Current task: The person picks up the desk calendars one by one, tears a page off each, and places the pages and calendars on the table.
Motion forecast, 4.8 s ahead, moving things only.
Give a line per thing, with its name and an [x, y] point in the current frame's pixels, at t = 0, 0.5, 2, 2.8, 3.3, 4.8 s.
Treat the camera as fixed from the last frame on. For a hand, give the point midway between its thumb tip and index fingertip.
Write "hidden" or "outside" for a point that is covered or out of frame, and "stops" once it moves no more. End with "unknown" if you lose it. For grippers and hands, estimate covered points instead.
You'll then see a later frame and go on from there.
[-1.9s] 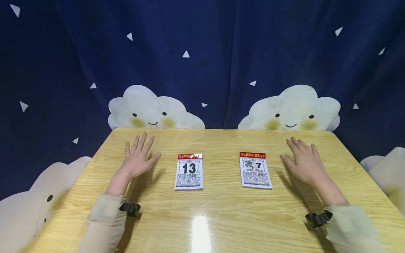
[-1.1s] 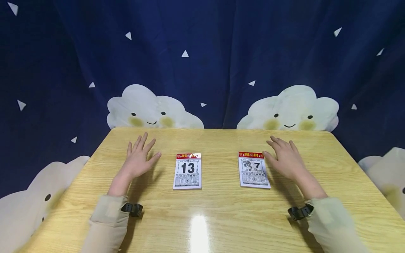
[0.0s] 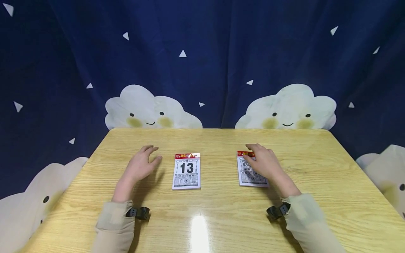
tear-off calendar with red header: [187, 171] [187, 171] [187, 171] [187, 171] [188, 170] [201, 159]
calendar page numbered 13: [187, 173] [187, 173] [187, 173] [187, 173] [188, 172] [201, 161]
left hand: [161, 151] [166, 154] [177, 170] [178, 172] [178, 171] [190, 159]
right hand: [246, 150] [236, 154] [204, 168] [200, 171] [202, 169] [214, 158]

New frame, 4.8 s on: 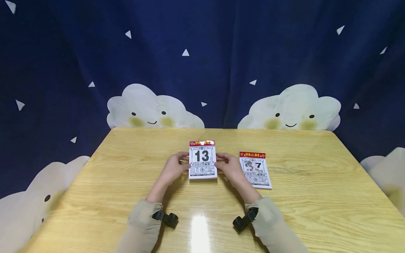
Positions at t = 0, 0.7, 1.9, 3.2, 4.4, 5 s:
tear-off calendar with red header: [202, 160] [212, 154] [221, 148] stops
calendar page numbered 13: [202, 162] [212, 157] [221, 150] [219, 150] [219, 148] [222, 143]
left hand: [192, 160] [200, 154] [208, 147] stops
right hand: [216, 159] [226, 154] [236, 148] [220, 164] [223, 159] [231, 145]

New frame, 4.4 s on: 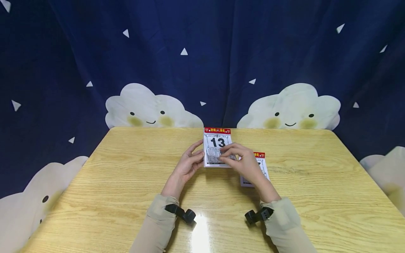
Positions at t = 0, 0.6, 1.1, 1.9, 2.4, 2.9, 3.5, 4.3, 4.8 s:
calendar page numbered 13: [218, 148] [221, 142] [227, 139] [230, 135] [232, 135] [233, 133] [235, 133] stops
right hand: [222, 159] [230, 145] [238, 136] [244, 131] [244, 129] [248, 128] [252, 127] stops

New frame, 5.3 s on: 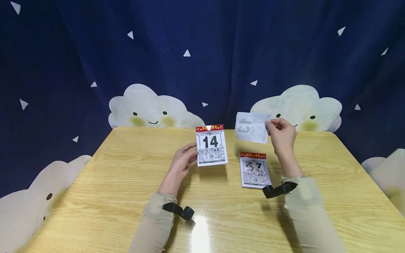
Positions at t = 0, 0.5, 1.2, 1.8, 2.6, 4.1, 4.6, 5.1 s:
tear-off calendar with red header: [211, 145] [209, 146] [202, 148] [199, 149] [198, 154] [195, 157] stops
calendar page numbered 13: [252, 128] [247, 131] [238, 136] [230, 142] [220, 151] [221, 157] stops
left hand: [200, 148] [197, 147] [191, 148] [189, 148] [189, 152] [185, 156] [185, 158] [185, 155]
right hand: [269, 122] [264, 125] [250, 131] [238, 138] [226, 153] [219, 168] [217, 169] [221, 164]

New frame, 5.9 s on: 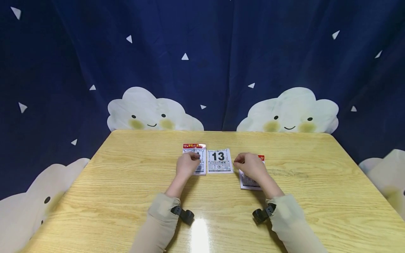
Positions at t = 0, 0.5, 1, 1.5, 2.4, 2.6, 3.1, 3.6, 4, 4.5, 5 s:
tear-off calendar with red header: [249, 179] [249, 179] [249, 179] [249, 179] [254, 173] [253, 172] [251, 168] [250, 163] [250, 157] [243, 151] [234, 151]
calendar page numbered 7: [249, 181] [249, 181] [249, 181] [249, 181] [254, 175] [253, 174] [251, 170] [250, 165] [250, 159] [243, 153] [234, 153]
left hand: [201, 159] [212, 162] [225, 166] [235, 171] [241, 176] [241, 174] [240, 171] [240, 166] [239, 161] [231, 154] [222, 152]
right hand: [236, 163] [246, 165] [255, 167] [263, 170] [267, 174] [268, 172] [265, 166] [264, 160] [264, 154] [258, 148] [249, 147]

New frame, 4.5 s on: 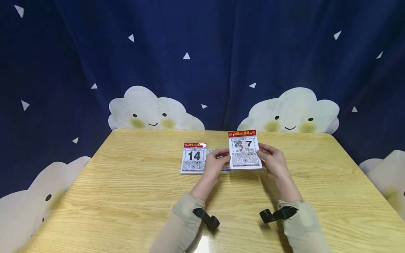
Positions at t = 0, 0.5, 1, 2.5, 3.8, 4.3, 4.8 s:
tear-off calendar with red header: [244, 150] [235, 149] [231, 148] [227, 147] stops
calendar page numbered 7: [244, 152] [235, 151] [231, 150] [227, 149] [227, 148] [227, 145] [228, 141]
left hand: [231, 154] [223, 151] [219, 148] [215, 148] stops
right hand: [259, 147] [249, 146] [247, 146] [234, 152] [229, 160] [232, 158] [238, 146]

